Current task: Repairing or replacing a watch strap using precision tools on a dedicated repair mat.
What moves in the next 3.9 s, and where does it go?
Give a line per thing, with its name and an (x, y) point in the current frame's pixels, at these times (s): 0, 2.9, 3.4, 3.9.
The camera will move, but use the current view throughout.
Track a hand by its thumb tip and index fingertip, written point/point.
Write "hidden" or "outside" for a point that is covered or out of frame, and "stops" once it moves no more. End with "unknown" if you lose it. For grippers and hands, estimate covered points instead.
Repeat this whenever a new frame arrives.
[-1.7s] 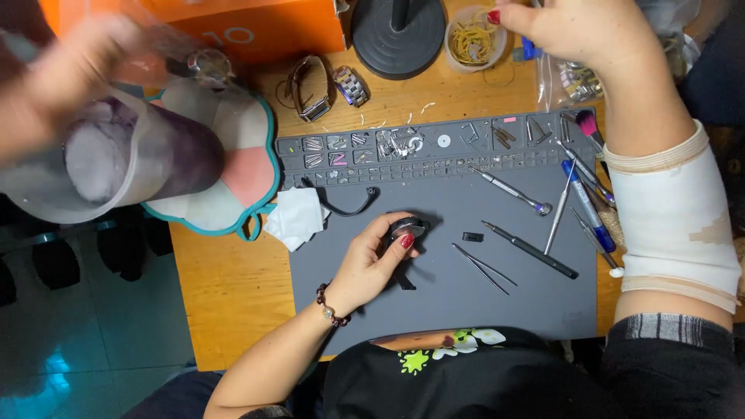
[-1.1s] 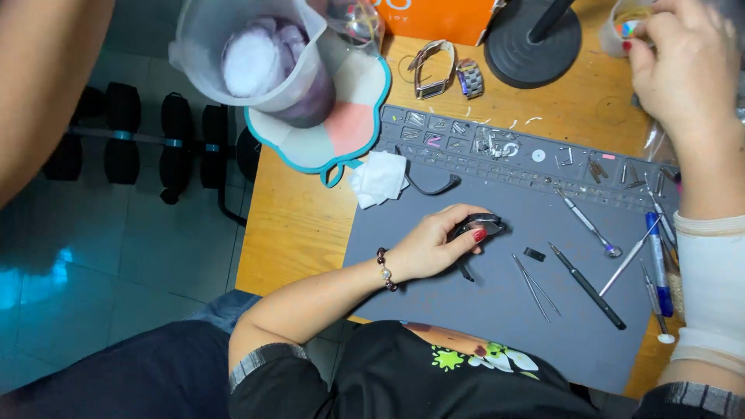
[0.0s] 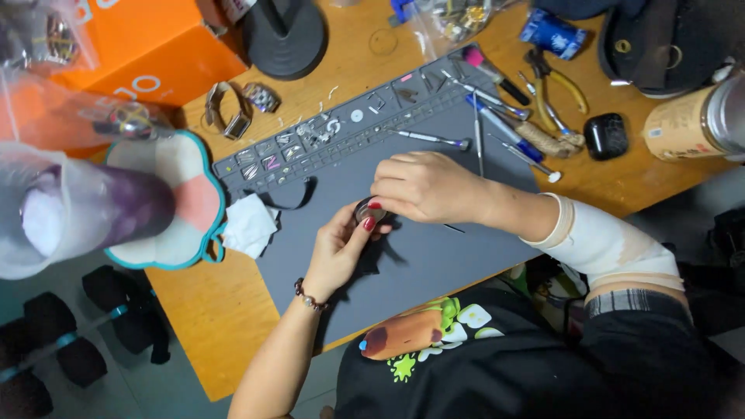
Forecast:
left hand: (369, 222)/(374, 201) (366, 216)/(377, 202) (362, 211)/(375, 200) (360, 209)/(372, 200)

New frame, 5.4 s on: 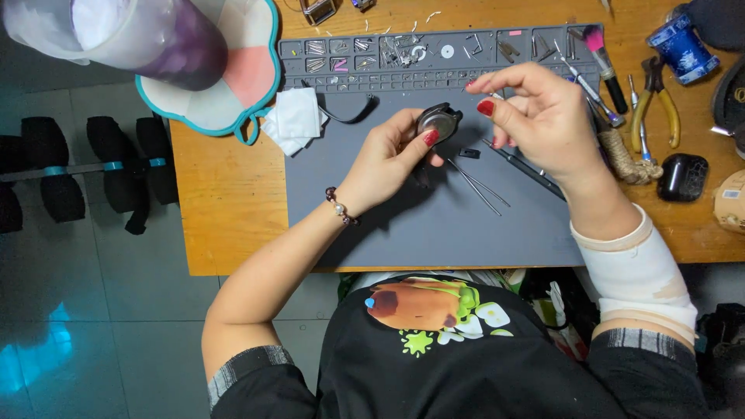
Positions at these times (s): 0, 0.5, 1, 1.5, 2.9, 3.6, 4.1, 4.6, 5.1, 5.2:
black wristwatch: (438, 122) (448, 134) (445, 128) (441, 126) (445, 139) (395, 83) (423, 132) (447, 151) (459, 145) (454, 137)
yellow rubber band: (494, 95) (482, 98) (470, 100) (460, 102) (446, 144) (430, 95) (463, 117) (448, 150) (453, 145) (447, 138)
left hand: (432, 135)/(439, 124) (446, 146)/(452, 124) (440, 146)/(436, 122) (441, 137)/(449, 128) (434, 147)/(428, 133) (390, 101)/(389, 102) (429, 139)/(427, 124) (438, 158)/(441, 141) (446, 152)/(452, 136) (440, 145)/(445, 125)
right hand: (491, 101)/(488, 91) (446, 128)/(450, 109) (449, 125)/(452, 114) (467, 109)/(456, 103) (445, 156)/(445, 119) (470, 101)/(471, 72) (456, 126)/(431, 113) (441, 160)/(449, 133) (453, 153)/(459, 135) (454, 146)/(457, 135)

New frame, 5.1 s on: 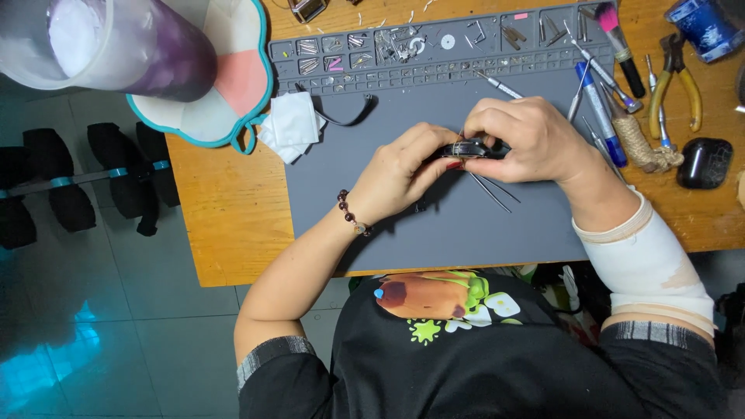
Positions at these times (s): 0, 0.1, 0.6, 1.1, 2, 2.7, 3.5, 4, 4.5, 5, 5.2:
black wristwatch: (468, 149) (463, 141) (395, 89) (430, 108) (406, 96) (408, 95) (390, 85) (437, 103) (452, 144) (450, 171) (445, 150)
yellow rubber band: (462, 148) (455, 141) (454, 92) (460, 117) (444, 108) (447, 127) (438, 90) (461, 125) (470, 146) stops
left hand: (455, 158)/(461, 141) (449, 151)/(453, 130) (398, 106)/(391, 104) (421, 128)/(419, 106) (405, 107)/(408, 104) (406, 113)/(405, 103) (393, 106)/(384, 98) (423, 127)/(425, 103) (451, 155)/(459, 123) (467, 200)/(479, 137) (461, 174)/(454, 117)
right hand: (462, 156)/(468, 138) (463, 149)/(466, 138) (614, 63)/(577, 113) (603, 62)/(501, 77) (516, 155)/(504, 167) (543, 174)/(528, 187) (618, 59)/(549, 95) (604, 64)/(487, 77) (520, 166)/(478, 138) (477, 187)/(475, 193) (498, 158)/(496, 164)

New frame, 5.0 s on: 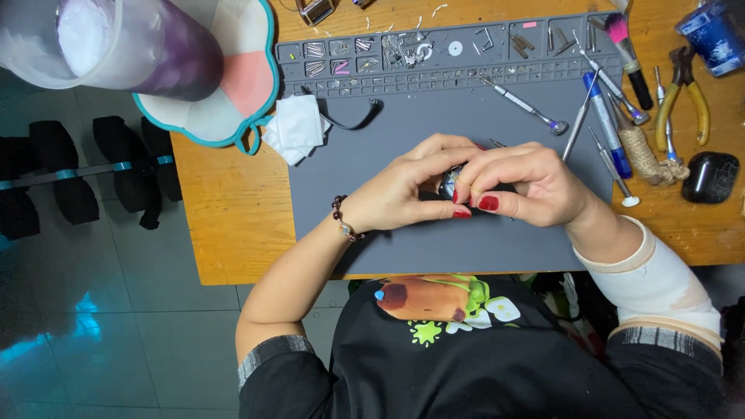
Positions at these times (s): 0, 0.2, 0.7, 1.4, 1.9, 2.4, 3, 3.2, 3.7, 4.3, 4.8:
black wristwatch: (452, 183) (447, 161) (425, 138) (443, 160) (428, 137) (419, 140) (457, 147) (460, 158) (451, 134) (460, 144) (454, 141)
yellow rubber band: (471, 159) (471, 159) (459, 143) (474, 162) (466, 158) (458, 137) (465, 144) (463, 157) (446, 140) (455, 151) (454, 146)
left hand: (468, 212)/(482, 150) (463, 186)/(457, 128) (448, 157)/(426, 112) (461, 185)/(448, 140) (444, 159)/(427, 122) (434, 159)/(404, 119) (445, 152)/(444, 111) (445, 158)/(456, 119) (448, 152)/(443, 108) (452, 170)/(454, 119) (447, 161)/(449, 117)
right hand: (478, 201)/(476, 205) (500, 172)/(498, 177) (515, 142)/(501, 160) (619, 89)/(579, 168) (560, 195)/(548, 208) (622, 95)/(516, 121) (568, 141)/(460, 122) (489, 196)/(452, 143) (481, 262)/(480, 239) (472, 146)/(470, 144) (486, 139)/(465, 125)

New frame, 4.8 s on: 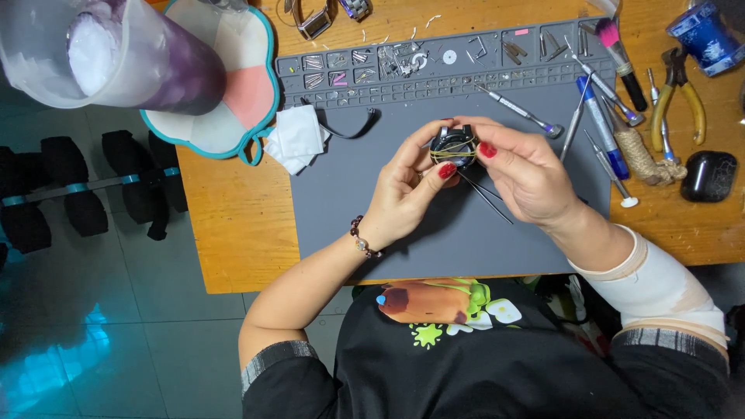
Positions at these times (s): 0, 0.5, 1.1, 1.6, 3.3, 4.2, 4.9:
black wristwatch: (453, 147) (323, 79) (396, 143) (436, 159) (471, 253) (431, 207) (467, 244)
black watch strap half: (349, 135) (381, 122) (476, 95) (554, 143) (512, 218) (479, 173) (503, 225)
yellow rubber band: (453, 151) (324, 81) (388, 142) (435, 156) (472, 258) (429, 208) (461, 247)
small plastic cup of rubber bands: hidden hidden hidden hidden (351, 63) (254, 209) (254, 209)
left hand: (446, 167)/(447, 123) (316, 101)/(333, 60) (398, 170)/(412, 128) (452, 183)/(450, 138) (485, 274)/(489, 261) (462, 227)/(459, 214) (485, 267)/(490, 244)
right hand: (484, 144)/(463, 130) (429, 121)/(410, 108) (488, 101)/(487, 74) (534, 85)/(534, 69) (357, 98)/(362, 95) (489, 188)/(468, 172) (395, 160)/(384, 137)

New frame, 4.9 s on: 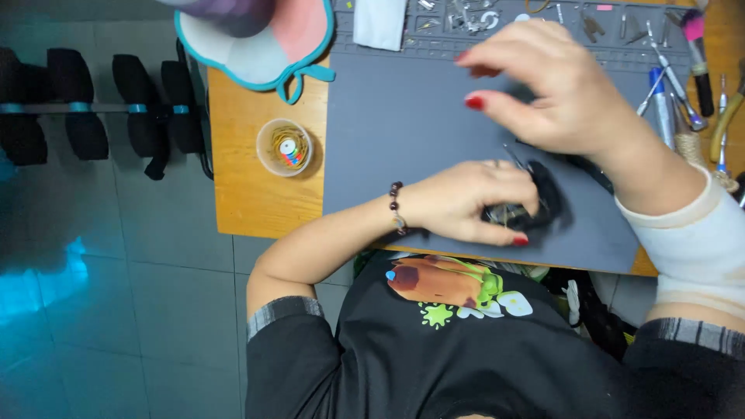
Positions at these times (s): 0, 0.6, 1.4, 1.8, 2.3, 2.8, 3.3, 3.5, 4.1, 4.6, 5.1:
black wristwatch: (510, 212) (513, 218) (489, 124) (491, 132) (497, 128) (500, 126) (501, 134) (500, 132) (491, 128) (486, 128) (495, 115)
black watch strap half: (549, 192) (549, 192) (541, 121) (533, 149) (523, 132) (527, 129) (516, 136) (515, 134) (549, 138) (542, 136) (555, 124)
yellow rubber band: (503, 214) (512, 222) (485, 125) (486, 132) (493, 130) (496, 127) (496, 136) (495, 134) hidden hidden hidden
small plastic cup of rubber bands: (285, 148) (422, 19) hidden hidden hidden hidden hidden hidden hidden hidden hidden
left hand: (525, 238)/(535, 215) (527, 253)/(532, 225) (516, 150)/(512, 120) (512, 154)/(508, 129) (519, 157)/(509, 108) (521, 155)/(521, 104) (523, 159)/(514, 114) (521, 159)/(518, 106) (512, 85)/(510, 131) (501, 79)/(503, 141) (495, 76)/(523, 95)
right hand: (460, 105)/(451, 78) (449, 46)/(442, 35) (532, 126)/(527, 120) (520, 144)/(515, 142) (534, 133)/(520, 131) (531, 128)/(516, 126) (520, 133)/(510, 133) (522, 128)/(513, 125) (543, 74)/(524, 99) (515, 115)/(508, 96) (525, 94)/(522, 88)

